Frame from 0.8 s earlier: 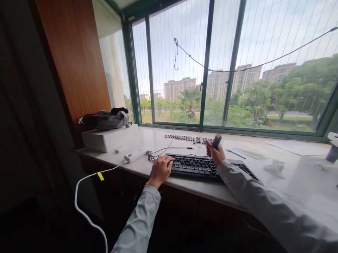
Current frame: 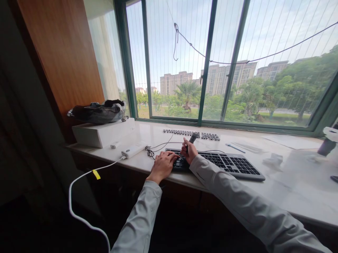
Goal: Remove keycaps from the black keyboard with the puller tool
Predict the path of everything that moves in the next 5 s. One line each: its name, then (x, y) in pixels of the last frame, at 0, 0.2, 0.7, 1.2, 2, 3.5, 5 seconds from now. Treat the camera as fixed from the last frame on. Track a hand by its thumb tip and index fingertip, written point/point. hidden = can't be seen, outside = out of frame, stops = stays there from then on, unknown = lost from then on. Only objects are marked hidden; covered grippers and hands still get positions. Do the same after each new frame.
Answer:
right hand: (184, 136)/(186, 146) (183, 137)/(187, 146) (182, 136)/(186, 146) (185, 135)/(186, 146) (183, 135)/(184, 145) (182, 137)/(185, 145) (176, 140)/(180, 150)

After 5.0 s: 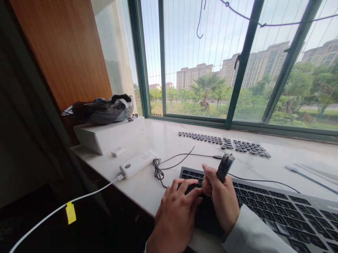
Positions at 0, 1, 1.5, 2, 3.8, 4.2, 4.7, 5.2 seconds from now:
dark grey keycap puller tool: (222, 173) (226, 173) (223, 177) hidden hidden (257, 229) (277, 219) (292, 215)
black keycap: hidden hidden hidden hidden hidden (215, 188) (252, 187) (256, 183)
left hand: (202, 198)/(208, 192) (201, 198)/(207, 194) (201, 198)/(207, 193) (202, 196)/(206, 192) (200, 188)/(201, 186) (213, 188)/(213, 184) (261, 195)/(254, 186) (256, 182)/(255, 175)
right hand: (203, 164)/(209, 184) (205, 165)/(212, 188) (204, 170)/(213, 191) unknown

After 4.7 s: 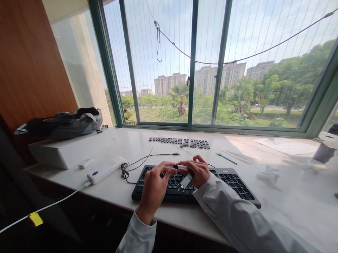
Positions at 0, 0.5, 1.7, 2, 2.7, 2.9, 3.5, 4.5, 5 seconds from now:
dark grey keycap puller tool: (186, 181) (191, 177) (176, 183) (176, 183) (176, 181) (178, 178) (191, 159) (164, 159) (165, 160)
left hand: (176, 169)/(176, 166) (172, 162)/(173, 159) (160, 142)/(160, 141) (160, 142)/(159, 142) (158, 140)/(157, 140) (161, 137)/(160, 137) (149, 174)/(152, 176) (148, 180)/(154, 178) (148, 180)/(153, 179)
right hand: (178, 171)/(177, 165) (180, 167)/(178, 164) (177, 170)/(182, 174) (177, 170)/(181, 174) (178, 170)/(181, 173) (180, 168)/(183, 172) (180, 155)/(181, 162) (155, 153)/(159, 164) (155, 155)/(160, 164)

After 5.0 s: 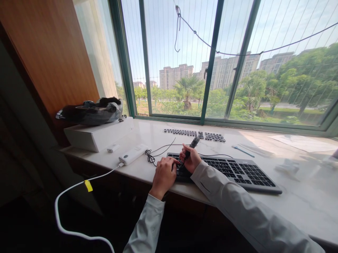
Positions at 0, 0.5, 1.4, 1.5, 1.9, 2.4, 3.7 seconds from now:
dark grey keycap puller tool: (191, 148) (186, 146) (192, 153) (193, 154) (199, 159) (206, 166) (212, 169)
black keycap: hidden hidden hidden hidden (171, 156) (176, 156) (185, 116)
left hand: (175, 164)/(180, 164) (177, 167)/(179, 163) (177, 166)/(178, 163) (176, 164)/(177, 162) (170, 158)/(173, 155) (177, 158)/(176, 155) (187, 118)/(186, 117)

